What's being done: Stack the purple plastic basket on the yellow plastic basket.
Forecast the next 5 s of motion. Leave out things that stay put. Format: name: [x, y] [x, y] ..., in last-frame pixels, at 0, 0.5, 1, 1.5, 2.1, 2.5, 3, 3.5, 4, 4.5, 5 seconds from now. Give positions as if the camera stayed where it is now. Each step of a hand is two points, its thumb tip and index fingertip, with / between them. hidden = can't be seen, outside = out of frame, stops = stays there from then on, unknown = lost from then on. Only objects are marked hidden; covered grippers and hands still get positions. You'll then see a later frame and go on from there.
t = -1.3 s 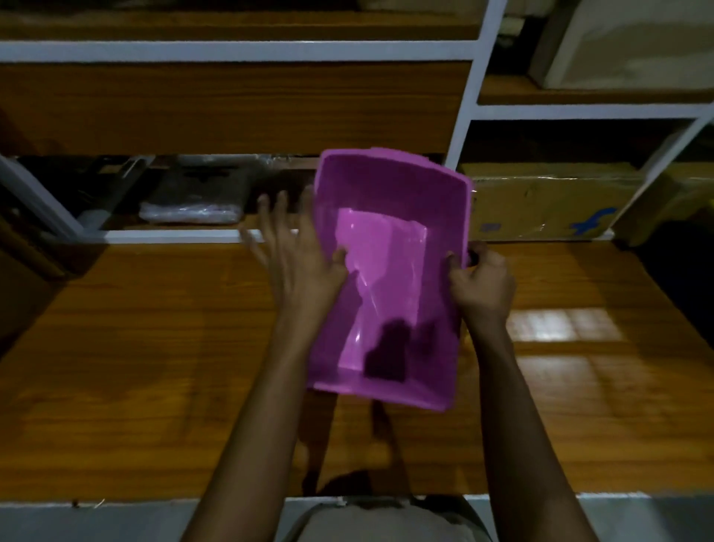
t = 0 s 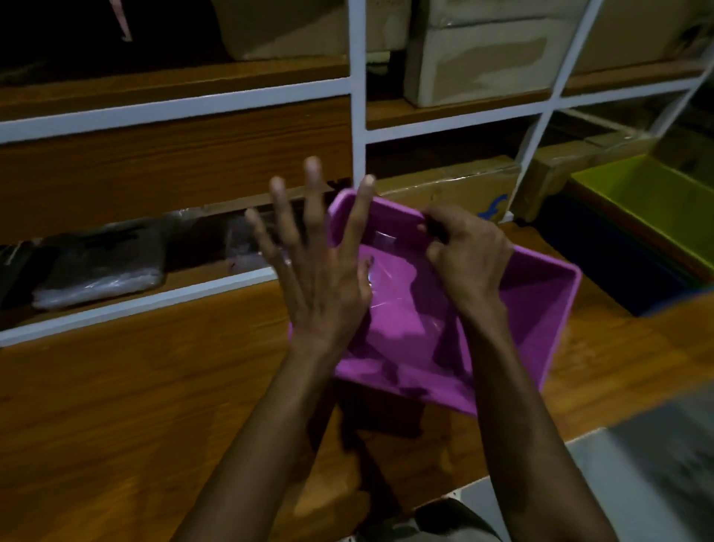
purple plastic basket: [430, 304] [539, 214] [641, 130] outside outside [694, 209] [705, 209] [695, 209] outside outside outside
stack of colorful baskets with yellow top: [641, 229] [641, 229] [641, 229] [641, 229] [641, 229] [641, 229] outside outside outside outside outside
left hand: [378, 251]/[354, 177] [454, 195]/[446, 195] [555, 147]/[536, 158] [704, 173]/[706, 183] outside/[697, 235] outside/[646, 248] [682, 241]/[656, 245] [696, 241]/[654, 243] [700, 241]/[651, 241] outside/[688, 225] outside/[692, 224]
right hand: [430, 228]/[423, 207] [551, 226]/[596, 193] [693, 202]/[708, 186] outside outside outside outside outside outside outside outside

